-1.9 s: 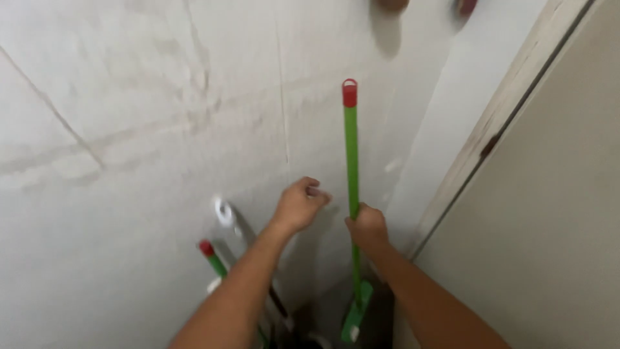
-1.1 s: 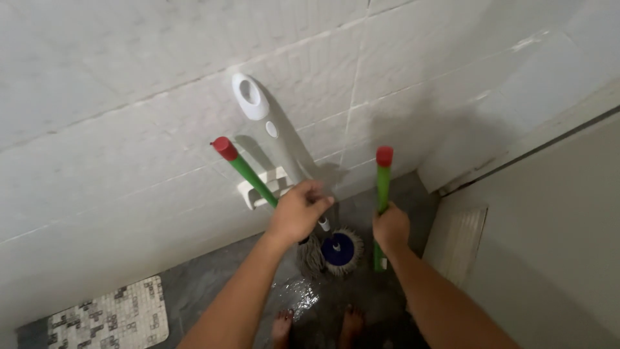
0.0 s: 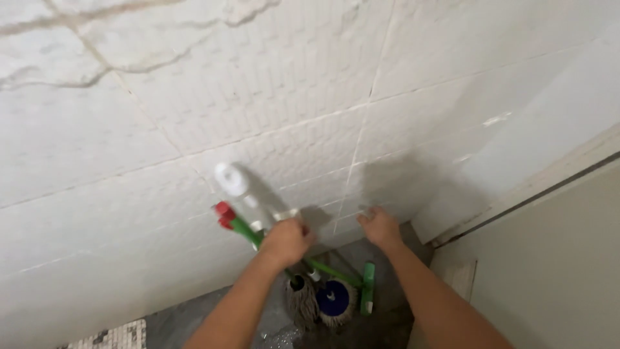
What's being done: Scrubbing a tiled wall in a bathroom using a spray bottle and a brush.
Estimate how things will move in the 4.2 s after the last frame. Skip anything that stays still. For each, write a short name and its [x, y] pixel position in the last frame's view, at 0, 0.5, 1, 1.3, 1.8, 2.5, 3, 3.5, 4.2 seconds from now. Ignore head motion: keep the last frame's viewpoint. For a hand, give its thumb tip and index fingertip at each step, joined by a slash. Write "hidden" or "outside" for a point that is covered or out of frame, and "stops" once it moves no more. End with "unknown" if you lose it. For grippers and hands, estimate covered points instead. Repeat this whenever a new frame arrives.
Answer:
light green long-handled floor brush: [302, 258] [278, 274] [283, 237] [289, 232] [278, 231] [298, 225] [313, 243] [344, 310] [344, 310]
string mop with green handle: [262, 244] [237, 263] [287, 243] [286, 235] [273, 233] [272, 231] [276, 236] [274, 239] hidden
white spin mop with blue round head: [271, 225] [239, 246] [302, 217] [316, 210] [295, 215] [292, 217] [292, 217] [292, 217] hidden
left hand: [313, 238]/[305, 237] [271, 258]/[240, 244] [318, 223]/[307, 221] [321, 229]/[300, 231] [286, 236]/[275, 215] [289, 226]/[271, 208] [293, 253]/[260, 227] [344, 237]/[320, 229] outside
right hand: [358, 216]/[372, 208] [334, 255]/[351, 238] [314, 238]/[323, 206] [313, 236]/[329, 203] [308, 245]/[311, 220] [341, 207]/[350, 201] [340, 216]/[378, 193] [367, 194]/[412, 182] outside

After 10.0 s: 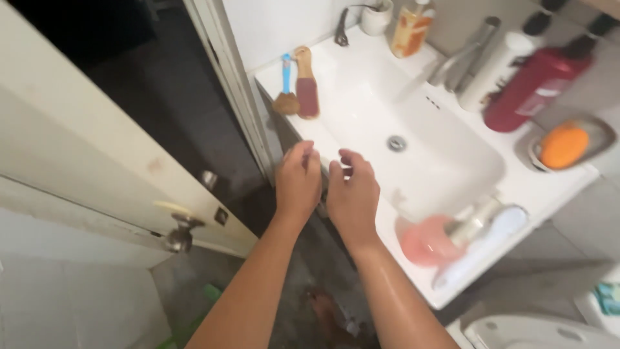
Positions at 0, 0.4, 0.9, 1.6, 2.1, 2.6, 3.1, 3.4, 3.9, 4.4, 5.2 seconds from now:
pink spray bottle: [441, 238] [441, 238] [402, 246] outside hidden hidden hidden hidden hidden hidden hidden
white scrub brush: [484, 244] [484, 244] [440, 246] [57, 221] hidden hidden hidden outside outside outside hidden
left hand: [315, 151]/[310, 143] [381, 249]/[376, 210] [421, 233]/[404, 218] outside unknown
right hand: [334, 163]/[342, 153] [396, 293]/[398, 299] [412, 247]/[417, 260] [176, 258]/[168, 254] outside unknown

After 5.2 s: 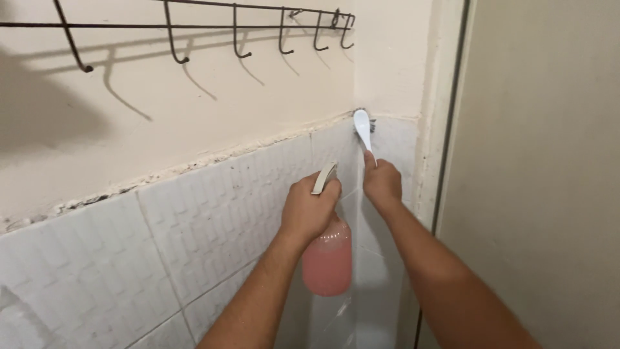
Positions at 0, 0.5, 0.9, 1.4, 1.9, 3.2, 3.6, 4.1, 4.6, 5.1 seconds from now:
pink spray bottle: [327, 242] [335, 243] [342, 245] [345, 258] [347, 283] [338, 301] [336, 300] outside outside outside
white scrub brush: [367, 143] [406, 165] [423, 144] [412, 207] [400, 191] [414, 209] [382, 233] [370, 274] outside [284, 348]
left hand: [333, 181]/[333, 192] [345, 182]/[348, 191] [352, 187]/[357, 189] [354, 199]/[357, 212] [342, 224]/[352, 226] [333, 247]/[341, 245] [330, 248]/[336, 242] [262, 296]/[271, 286] outside outside
right hand: [367, 151]/[370, 173] [408, 183]/[409, 204] [421, 162]/[423, 189] [412, 221]/[412, 248] [405, 203]/[407, 227] [414, 225]/[425, 242] [388, 251]/[385, 279] [370, 300]/[366, 331] outside outside

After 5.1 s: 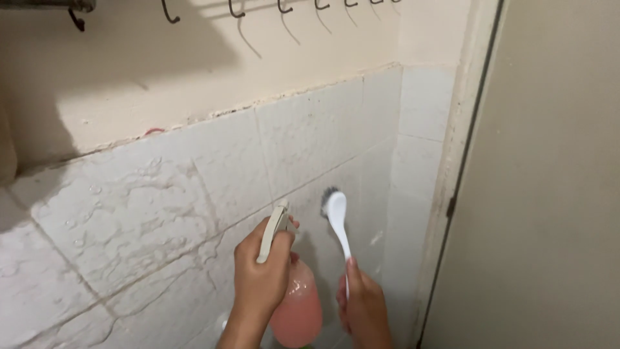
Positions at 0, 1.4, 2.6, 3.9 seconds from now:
pink spray bottle: [294, 289] [339, 190] [294, 178] [266, 163]
white scrub brush: [343, 238] [401, 119] [355, 112] [357, 132]
left hand: [282, 233]/[295, 226] [344, 131]/[346, 147] [297, 122]/[300, 134] [271, 104]/[271, 109]
right hand: [354, 260]/[343, 289] [401, 128]/[398, 157] [366, 124]/[378, 155] [365, 148]/[371, 176]

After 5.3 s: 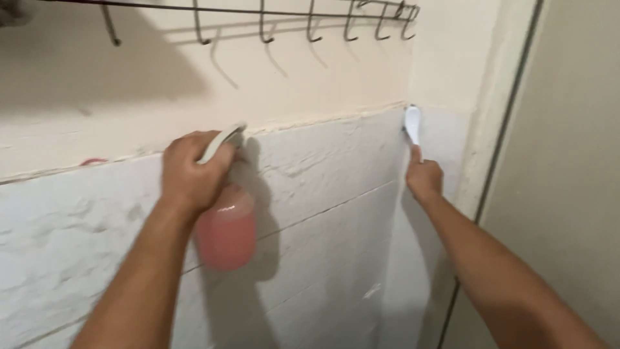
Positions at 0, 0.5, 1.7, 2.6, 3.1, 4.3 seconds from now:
pink spray bottle: [227, 211] [224, 214] [226, 212] [314, 327] outside outside
white scrub brush: [415, 140] [414, 152] [406, 172] [392, 241] [368, 291] [323, 336]
left hand: [230, 148]/[235, 146] [228, 155]/[234, 151] [227, 149]/[234, 147] [301, 263]/[305, 261] [291, 290]/[300, 287] [80, 346]/[110, 335]
right hand: [414, 144]/[413, 174] [416, 161]/[411, 192] [409, 178]/[404, 208] [405, 254]/[388, 293] [379, 311]/outside outside

